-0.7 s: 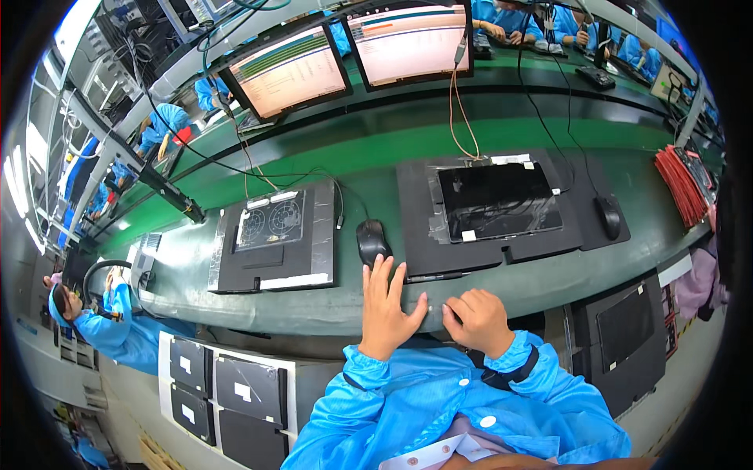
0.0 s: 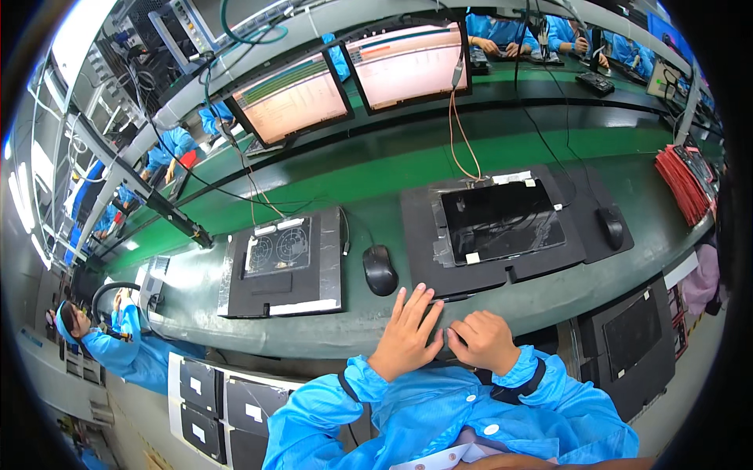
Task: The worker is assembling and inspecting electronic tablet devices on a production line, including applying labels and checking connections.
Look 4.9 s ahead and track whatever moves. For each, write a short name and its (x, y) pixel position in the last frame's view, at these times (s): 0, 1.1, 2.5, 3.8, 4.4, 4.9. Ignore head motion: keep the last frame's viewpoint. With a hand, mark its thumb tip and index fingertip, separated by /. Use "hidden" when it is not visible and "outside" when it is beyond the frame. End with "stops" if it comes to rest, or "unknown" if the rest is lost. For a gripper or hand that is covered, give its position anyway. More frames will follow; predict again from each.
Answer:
left hand: (438, 331)/(440, 302) (436, 320)/(424, 330) (432, 319)/(415, 335) (428, 319)/(412, 335) (482, 268)/(483, 242) (503, 266)/(495, 226)
right hand: (451, 333)/(456, 330) (463, 323)/(464, 319) (452, 331)/(456, 327) (453, 330)/(455, 326) (551, 219)/(548, 202) (555, 207)/(549, 197)

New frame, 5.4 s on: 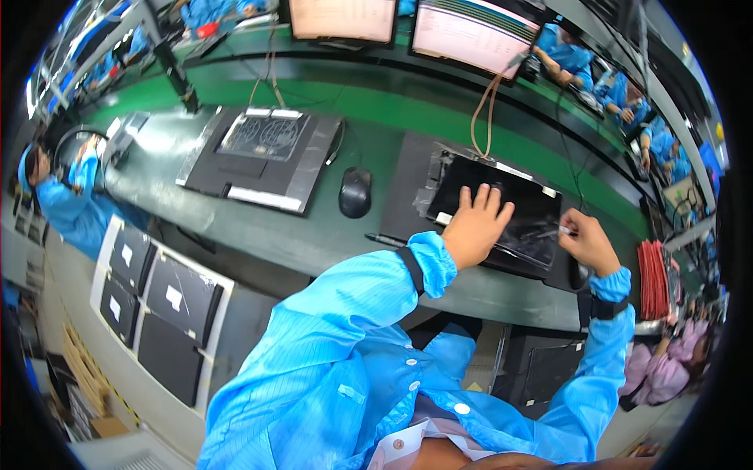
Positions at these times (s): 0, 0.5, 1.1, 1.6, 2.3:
black tablet in protective film: (499, 213) (321, 224) (315, 255) (312, 275) (300, 266)
black pen: (388, 241) (397, 244) (408, 248) (426, 314) (413, 290)
black cable with white-tagged plug: (566, 230) (530, 243) stops
left hand: (491, 237)/(504, 202) (311, 258)/(318, 234) unknown
right hand: (561, 239)/(565, 235) (445, 258)/(447, 247) (426, 259)/(429, 248) (391, 298)/(398, 282) (407, 287)/(397, 256)

